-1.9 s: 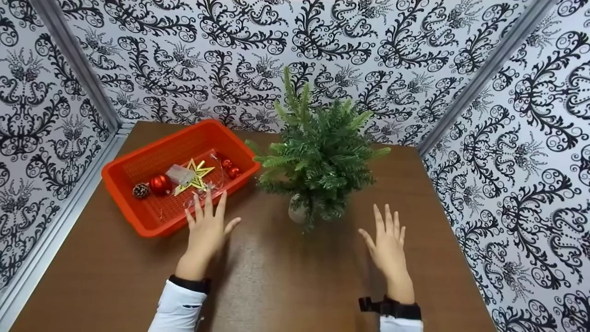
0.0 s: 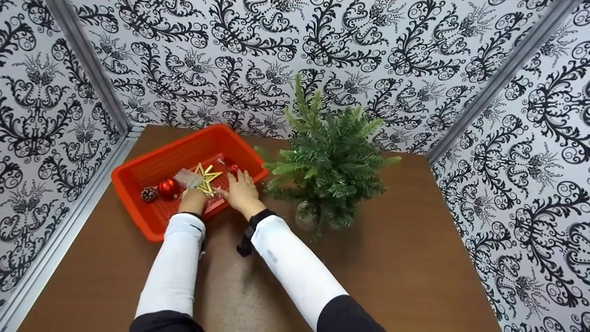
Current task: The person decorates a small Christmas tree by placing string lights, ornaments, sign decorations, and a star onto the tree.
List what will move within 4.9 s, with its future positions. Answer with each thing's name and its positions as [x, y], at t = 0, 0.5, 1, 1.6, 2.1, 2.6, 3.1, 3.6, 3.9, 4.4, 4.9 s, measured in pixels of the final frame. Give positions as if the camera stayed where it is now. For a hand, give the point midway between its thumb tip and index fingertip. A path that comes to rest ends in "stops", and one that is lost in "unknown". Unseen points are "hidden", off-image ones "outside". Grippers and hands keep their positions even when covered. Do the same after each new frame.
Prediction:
clear string lights with battery box: hidden [204, 174] [223, 172] [223, 163] [214, 162] [233, 223] [292, 268] [312, 270] [327, 270] [330, 259] [335, 261]

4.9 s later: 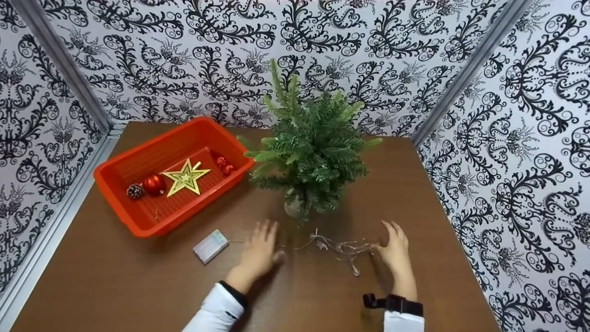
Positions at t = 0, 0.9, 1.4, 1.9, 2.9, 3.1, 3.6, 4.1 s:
clear string lights with battery box: [324, 245] [319, 241] [326, 232] [331, 230] [318, 221] [320, 221] [320, 221] [320, 227]
left hand: [280, 240] [265, 234] [237, 219] [221, 228] [248, 241] [232, 243] [237, 249] [225, 246]
right hand: [376, 236] [352, 240] [379, 229] [430, 213] [387, 221] [372, 219] [274, 241] [270, 228]

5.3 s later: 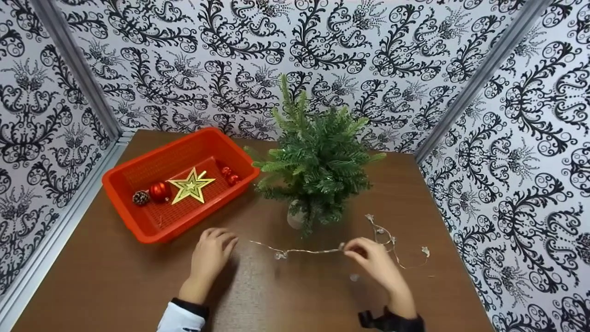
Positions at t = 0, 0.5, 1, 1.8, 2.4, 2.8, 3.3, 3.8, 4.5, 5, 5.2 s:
clear string lights with battery box: [318, 252] [323, 224] [328, 205] [326, 205] [329, 206] [329, 208] [330, 207] [331, 208] stops
left hand: [237, 240] [251, 215] [269, 192] [275, 186] [277, 184] [272, 192] [317, 266] [346, 245] [345, 237] [337, 249] [324, 256]
right hand: [346, 254] [384, 236] [396, 201] [371, 180] [362, 194] [362, 197] [360, 197] [362, 198] [366, 198] [368, 191] [369, 190]

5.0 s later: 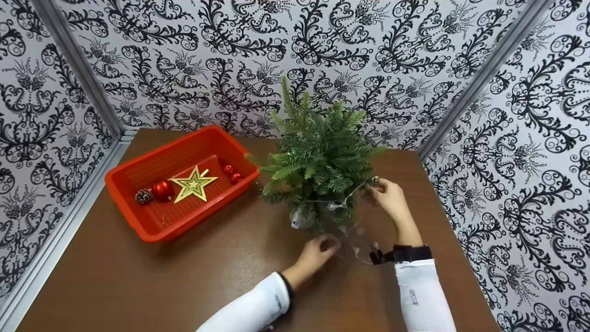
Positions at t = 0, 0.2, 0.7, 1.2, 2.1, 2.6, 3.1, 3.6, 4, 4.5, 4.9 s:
clear string lights with battery box: [338, 207] [338, 207] [337, 211] [336, 212] [342, 210] [338, 210] [340, 196] [345, 167] [353, 165] [354, 159] [353, 158]
left hand: [340, 247] [327, 255] [286, 251] [262, 258] [299, 276] [314, 223] [319, 148] [305, 97] [300, 81] [298, 54] [289, 52]
right hand: [372, 189] [372, 188] [375, 187] [375, 186] [376, 186] [379, 185] [379, 187] [383, 179] [386, 171] [385, 158] [383, 150]

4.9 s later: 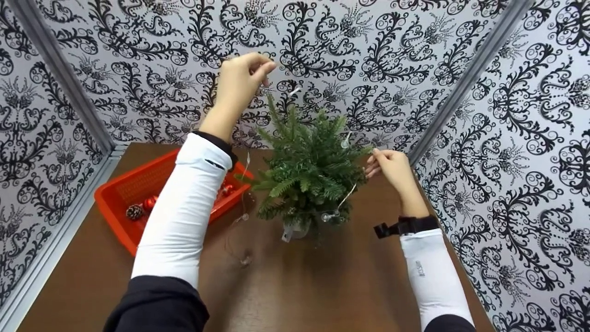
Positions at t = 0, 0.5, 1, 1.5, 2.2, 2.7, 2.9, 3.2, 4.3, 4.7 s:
clear string lights with battery box: [343, 166] [342, 167] [341, 166] [336, 164] [335, 170] [332, 170] [334, 170] [341, 169] [342, 187] [343, 189]
left hand: [277, 66] [280, 62] [278, 59] [274, 75] [275, 78] [273, 79] [275, 81] [278, 87] [277, 109] [281, 94]
right hand: [372, 157] [370, 154] [370, 152] [369, 156] [340, 142] [336, 147] [343, 138] [355, 125] [351, 132] [351, 127]

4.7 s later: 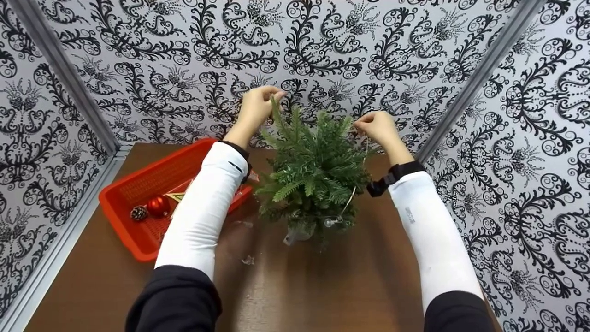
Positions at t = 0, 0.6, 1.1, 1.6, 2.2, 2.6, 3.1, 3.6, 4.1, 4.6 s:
clear string lights with battery box: [348, 192] [349, 194] [347, 197] [345, 199] [330, 210] [327, 213] stops
left hand: [285, 95] [283, 99] [268, 118] [260, 138] [258, 141] [259, 141] [259, 140] [258, 141] [258, 139] [258, 133]
right hand: [357, 127] [358, 127] [350, 138] [356, 130] [385, 148] [383, 186] [280, 270] [244, 243] [236, 225] [232, 219]

